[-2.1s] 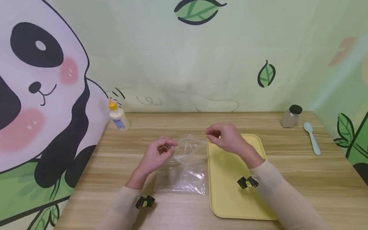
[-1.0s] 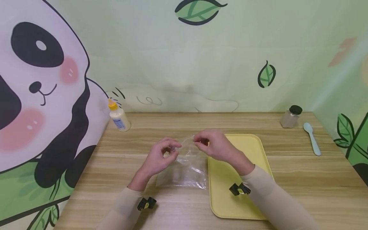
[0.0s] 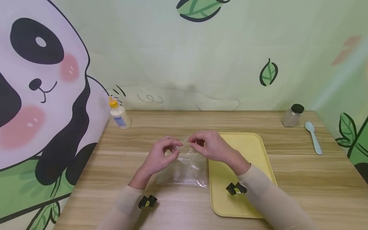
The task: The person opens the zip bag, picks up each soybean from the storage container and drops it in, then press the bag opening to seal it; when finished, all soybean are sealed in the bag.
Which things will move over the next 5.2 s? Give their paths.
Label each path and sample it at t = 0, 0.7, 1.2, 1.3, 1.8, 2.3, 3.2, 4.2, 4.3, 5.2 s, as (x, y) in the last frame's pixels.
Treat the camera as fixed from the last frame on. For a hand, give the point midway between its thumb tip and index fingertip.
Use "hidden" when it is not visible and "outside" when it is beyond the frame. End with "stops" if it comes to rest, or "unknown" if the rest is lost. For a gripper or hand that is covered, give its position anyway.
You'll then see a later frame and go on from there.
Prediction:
right hand: (187, 142) (197, 133) (203, 131) (204, 131) (207, 133) (210, 136) stops

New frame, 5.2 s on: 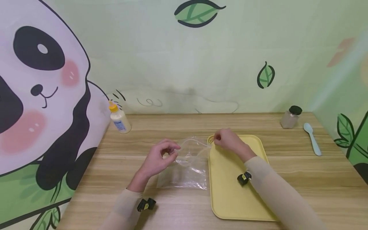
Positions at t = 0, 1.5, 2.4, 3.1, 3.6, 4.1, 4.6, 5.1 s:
small yellow soybean: (214, 140) (193, 142) hidden hidden hidden hidden hidden hidden
right hand: (211, 139) (190, 142) (198, 134) (205, 138) (206, 143) stops

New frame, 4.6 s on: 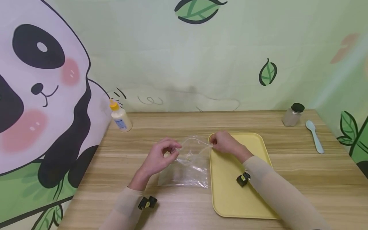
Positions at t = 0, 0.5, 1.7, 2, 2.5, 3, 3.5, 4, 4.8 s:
right hand: (209, 144) (208, 142) (201, 134) (197, 138) (194, 141) (199, 135) (204, 134) (206, 136) (207, 140)

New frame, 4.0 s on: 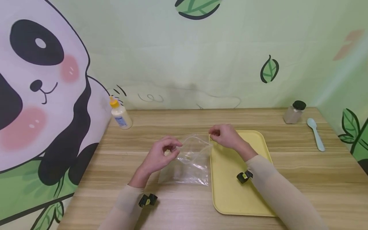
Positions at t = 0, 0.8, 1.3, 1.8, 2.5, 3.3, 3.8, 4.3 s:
small yellow soybean: hidden hidden hidden hidden hidden (212, 131) (206, 131) (200, 137)
right hand: (206, 134) (208, 137) (207, 139) (207, 139) (207, 139) (208, 131) (202, 131) (197, 138)

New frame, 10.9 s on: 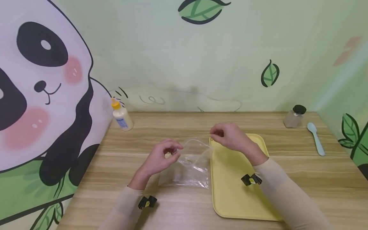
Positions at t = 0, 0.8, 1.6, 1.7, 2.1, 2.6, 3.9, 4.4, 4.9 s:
small yellow soybean: (210, 134) (199, 138) hidden hidden hidden hidden hidden hidden hidden
right hand: (207, 135) (196, 140) (193, 142) (193, 141) (197, 138) (201, 135) (210, 136) stops

